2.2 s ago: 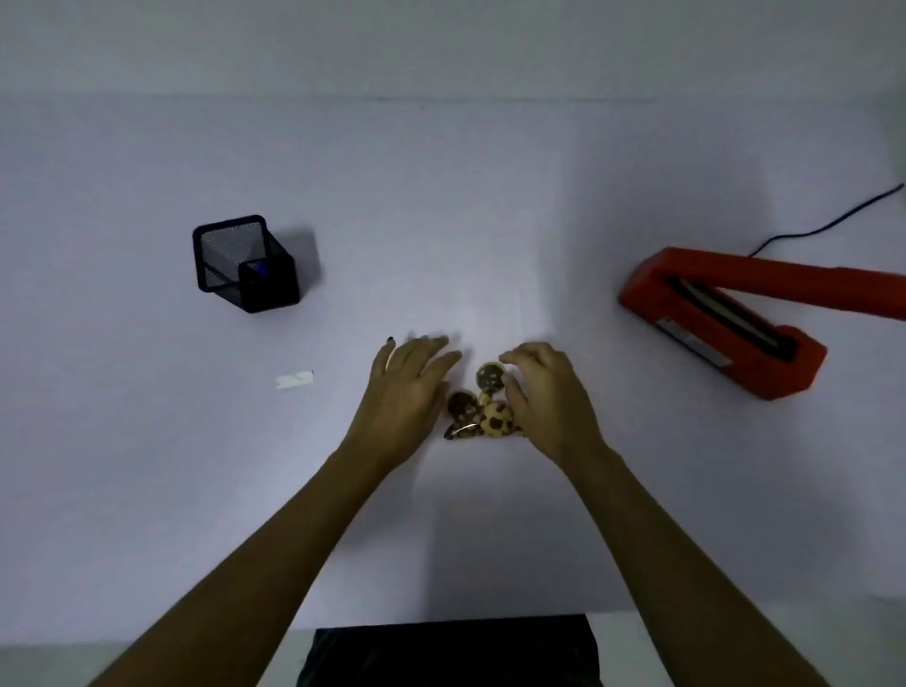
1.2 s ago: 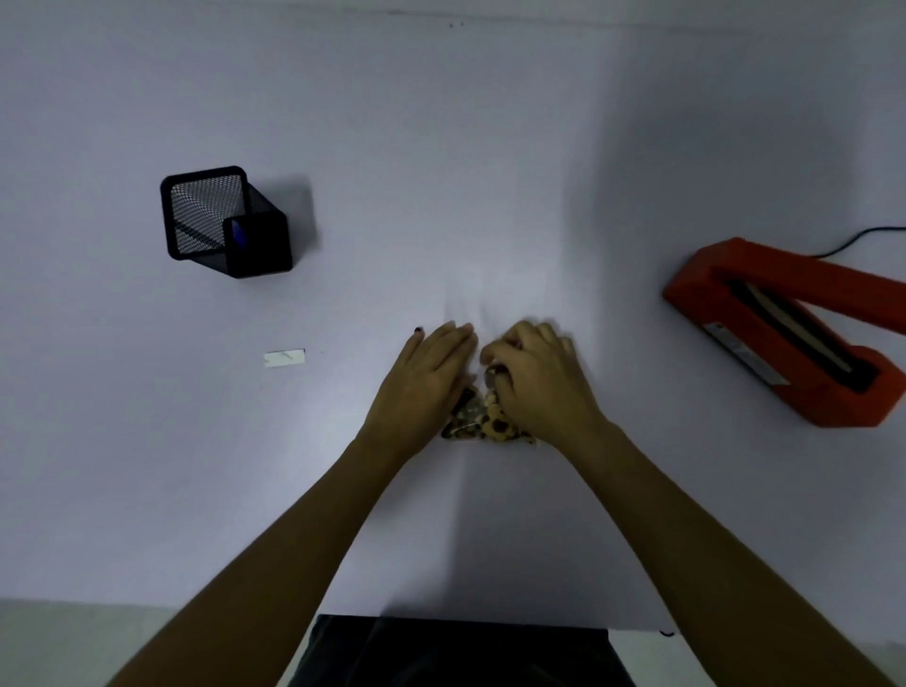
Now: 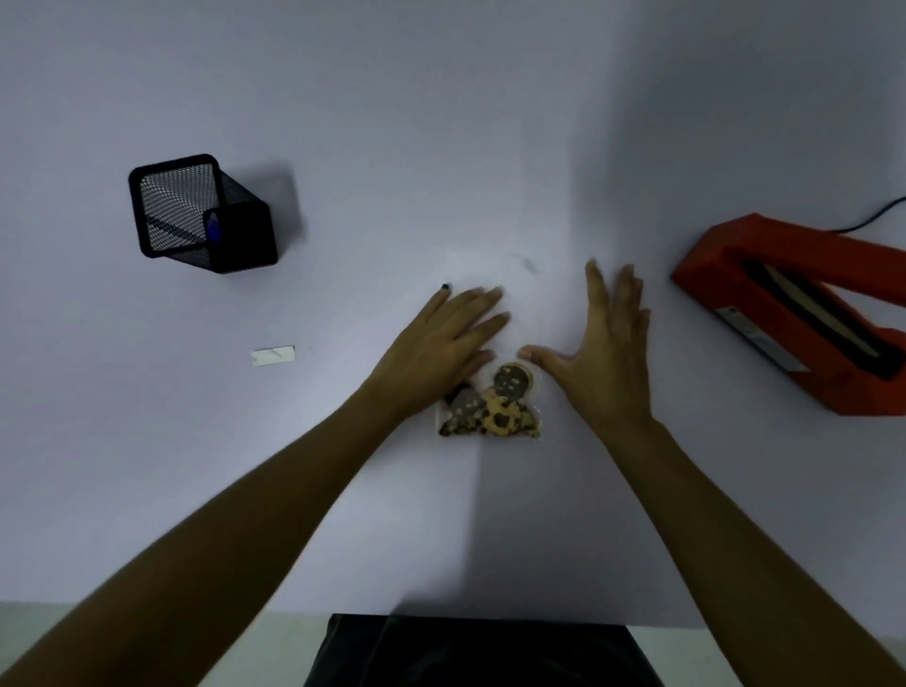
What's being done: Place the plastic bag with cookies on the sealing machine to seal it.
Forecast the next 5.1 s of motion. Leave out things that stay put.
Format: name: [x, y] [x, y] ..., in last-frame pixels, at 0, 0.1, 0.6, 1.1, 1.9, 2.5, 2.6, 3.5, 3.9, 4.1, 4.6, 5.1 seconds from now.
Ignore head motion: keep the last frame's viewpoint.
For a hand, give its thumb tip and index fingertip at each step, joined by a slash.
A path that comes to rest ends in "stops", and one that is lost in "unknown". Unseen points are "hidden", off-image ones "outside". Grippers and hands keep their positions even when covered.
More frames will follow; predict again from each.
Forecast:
left hand: [493, 349]/[501, 310] [481, 359]/[487, 307] [465, 371]/[452, 264] [464, 374]/[452, 265] [474, 316]/[469, 265] [478, 361]/[441, 267] [478, 363]/[441, 267] [483, 368]/[443, 266] [484, 368]/[445, 266] [482, 365]/[444, 265] [483, 365]/[443, 260] [468, 337]/[419, 298]
right hand: [520, 346]/[597, 262] [522, 345]/[598, 264] [517, 316]/[524, 242] [500, 313]/[516, 255] [502, 314]/[524, 254] [463, 274]/[499, 223] [461, 275]/[496, 223] [488, 237]/[531, 192] [541, 236]/[575, 191] [493, 289]/[542, 230] [535, 347]/[604, 243] [532, 345]/[608, 241]

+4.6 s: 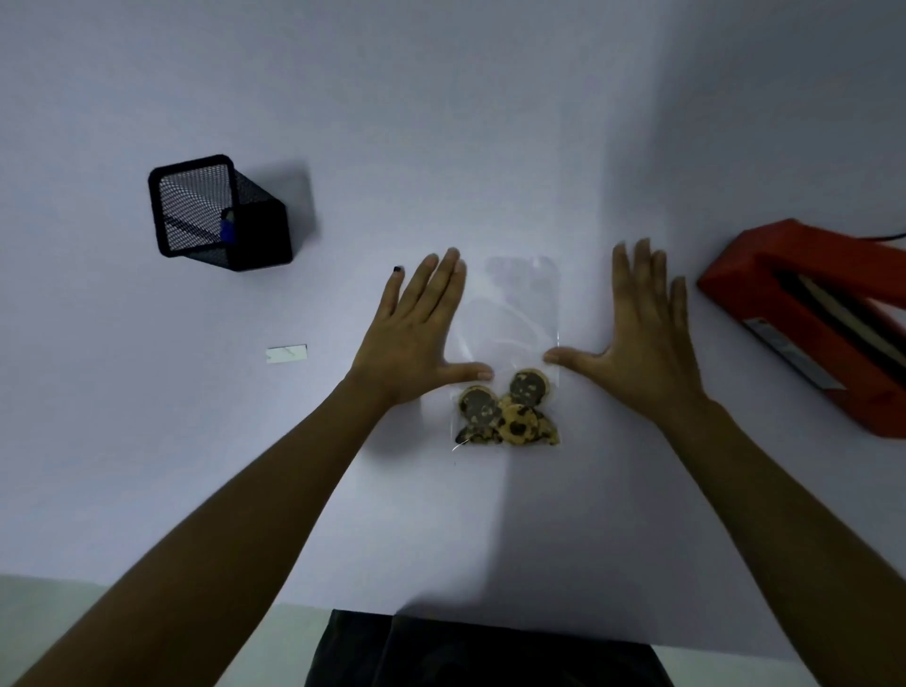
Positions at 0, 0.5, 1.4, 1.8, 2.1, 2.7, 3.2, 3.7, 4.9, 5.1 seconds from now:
clear plastic bag of cookies: [508, 371] [509, 370] [507, 369] [543, 431] [634, 484] [782, 431] [781, 425] [780, 421] stops
red heat sealing machine: [821, 319] [821, 319] [821, 319] [821, 319] [821, 319] [821, 319] [821, 319] [821, 319] [872, 331] [845, 327]
left hand: [493, 370]/[455, 261] [478, 341]/[429, 299] [459, 336]/[469, 335] [515, 377]/[524, 383] [627, 421]/[630, 429] [803, 352]/[792, 376] [831, 340]/[819, 364] [827, 339]/[822, 361] [815, 338]/[805, 367] [812, 338]/[798, 370]
right hand: [547, 353]/[624, 247] [544, 352]/[628, 244] [551, 347]/[552, 341] [622, 432]/[607, 429] [734, 502]/[714, 494] [875, 435]/[856, 435] [874, 418]/[856, 419] [888, 417]/[860, 415] outside outside

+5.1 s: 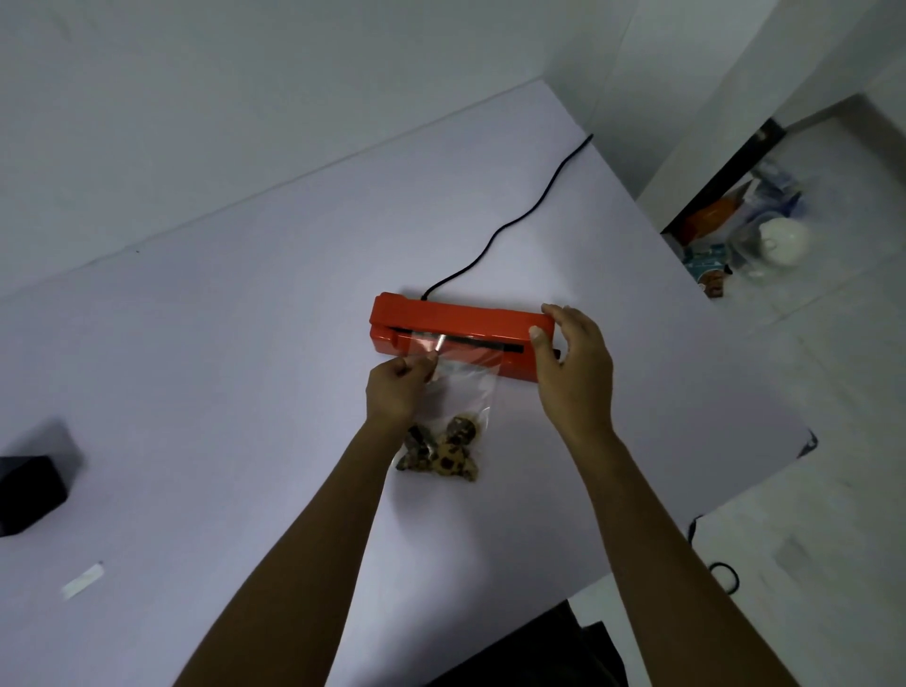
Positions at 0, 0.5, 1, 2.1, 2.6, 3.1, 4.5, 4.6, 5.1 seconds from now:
clear plastic bag of cookies: [446, 414] [448, 411] [449, 416] [448, 417] [449, 418] [445, 416] [431, 400] [431, 399] [429, 382]
left hand: [432, 353]/[434, 376] [435, 370]/[425, 387] [420, 430]/[399, 428] [421, 429]/[398, 427] [421, 430]/[399, 428] [390, 389]/[367, 367] [381, 326]/[382, 293] stops
right hand: [538, 325]/[547, 304] [530, 333]/[541, 324] [528, 333]/[541, 327] [527, 331]/[541, 323] [527, 332]/[540, 325] [595, 318]/[570, 325] [469, 361]/[461, 357] [471, 361]/[460, 358] [476, 365]/[463, 364]

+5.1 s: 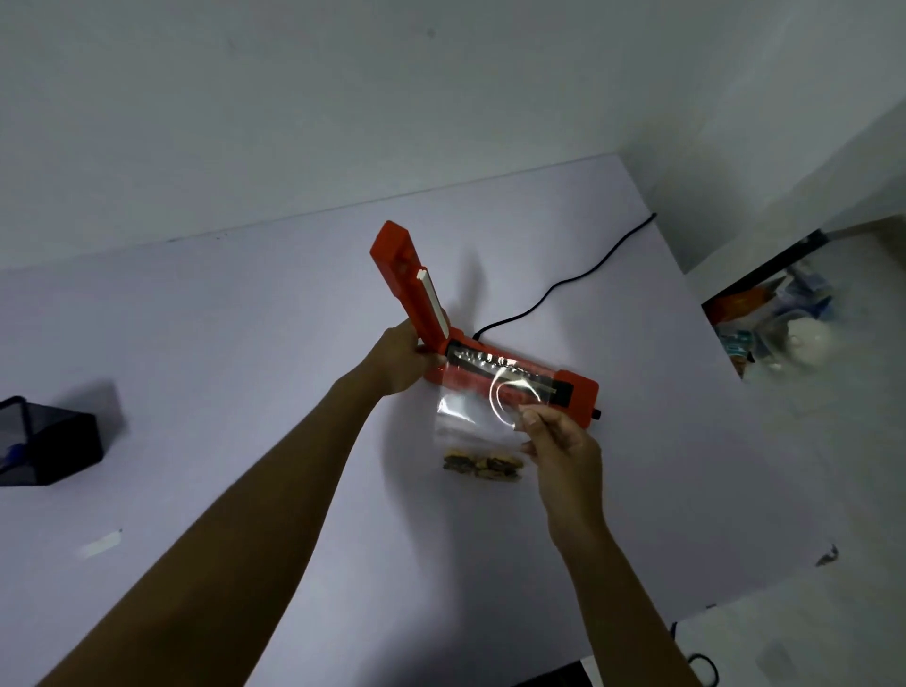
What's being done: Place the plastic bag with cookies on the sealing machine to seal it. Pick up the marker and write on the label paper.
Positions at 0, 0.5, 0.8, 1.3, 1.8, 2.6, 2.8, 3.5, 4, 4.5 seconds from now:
clear plastic bag of cookies: [487, 422] [472, 435] [388, 458] [308, 497] [313, 486] [251, 537] stops
blue marker: [13, 456] [13, 456] [13, 456] [13, 456] [13, 456] [13, 456] [13, 456] outside outside outside
left hand: [440, 354]/[445, 331] [403, 447]/[432, 413] [354, 477]/[349, 488] [283, 493]/[272, 509] [284, 494]/[274, 451] [30, 509]/[23, 474] outside outside outside outside
right hand: [530, 414]/[520, 411] [505, 421]/[491, 420] [428, 431]/[416, 427] [327, 443]/[323, 439] [341, 458]/[351, 435] [161, 451]/[174, 431] [37, 444]/[60, 414] outside outside outside

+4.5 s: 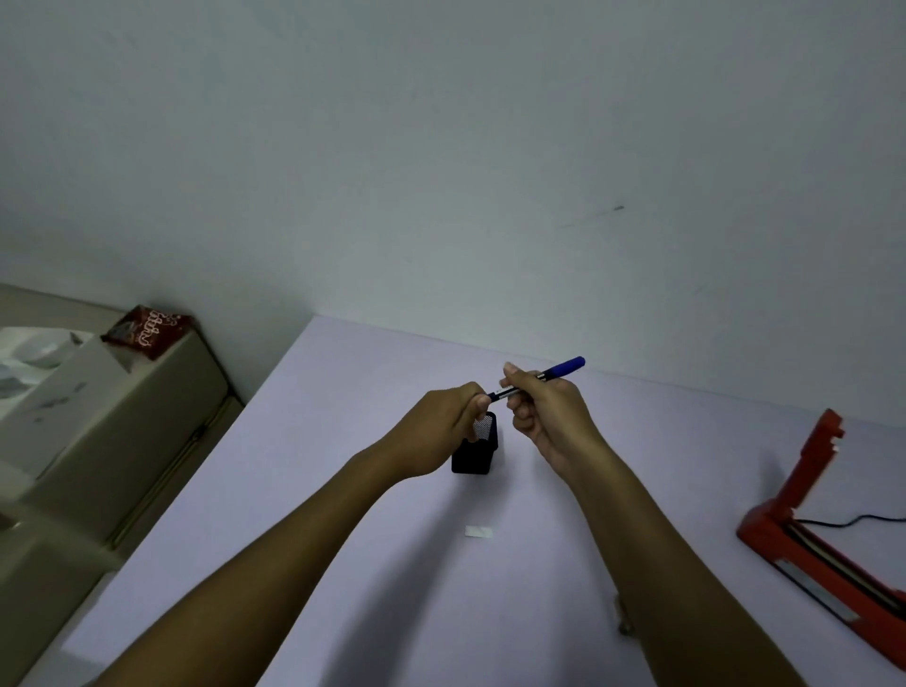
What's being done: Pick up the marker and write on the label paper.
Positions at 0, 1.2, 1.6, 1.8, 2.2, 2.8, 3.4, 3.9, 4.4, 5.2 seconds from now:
blue marker: [532, 381] [590, 486] [538, 538] [514, 547] [500, 587] [491, 587] [484, 566] [479, 560] [505, 547] [494, 547]
small blue marker cap: [488, 398] [390, 493] [386, 499] stops
left hand: [485, 391]/[475, 421] [393, 495]/[388, 497] [391, 504]/[385, 495] [397, 497]/[380, 494] [422, 516]/[428, 504] [485, 535]/[474, 532] [475, 520]/[481, 518] [465, 524]/[475, 524] [477, 522]/[485, 524] [473, 565]/[471, 544]
right hand: [504, 366]/[502, 383] [557, 476]/[550, 476] [515, 521]/[504, 521] [496, 531]/[495, 532] [495, 578]/[488, 557] [492, 580]/[483, 551] [485, 544]/[480, 528] [476, 535]/[468, 559] [499, 531]/[501, 533] [490, 531]/[489, 535]

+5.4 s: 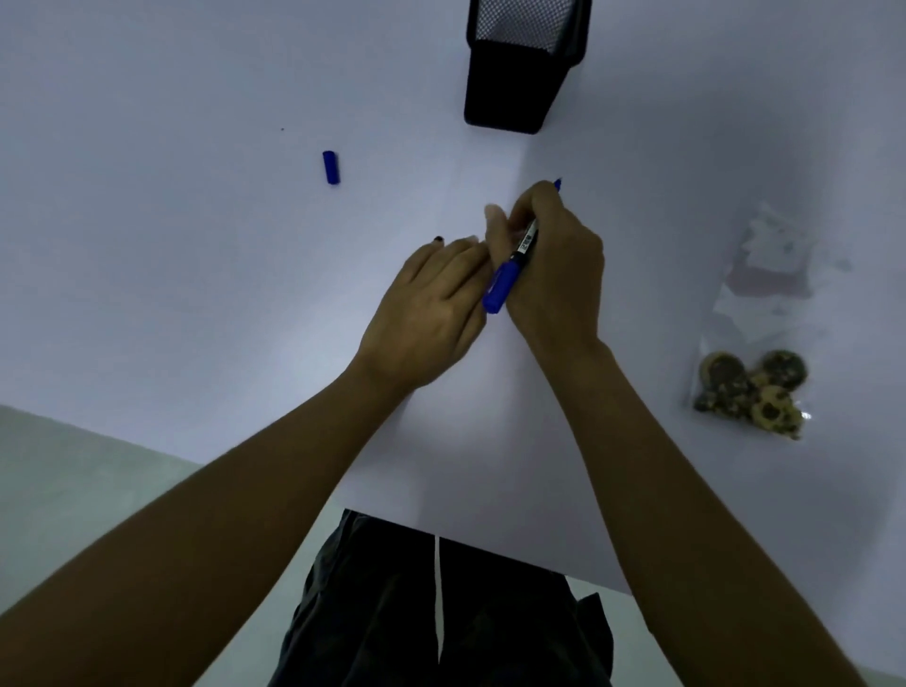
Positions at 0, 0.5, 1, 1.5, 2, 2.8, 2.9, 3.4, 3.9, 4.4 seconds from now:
blue marker: [522, 249] [568, 200] [552, 197] [565, 216] [587, 207] [573, 191] [574, 192] [567, 188] [571, 192] [601, 194]
right hand: [500, 202]/[514, 227] [496, 161]/[508, 194] [502, 177]/[509, 218] [480, 180]/[498, 214] [521, 173]/[519, 214] [522, 172]/[519, 211] [522, 172]/[517, 211] [517, 175]/[517, 215] [524, 173]/[522, 211] [524, 176]/[532, 208]

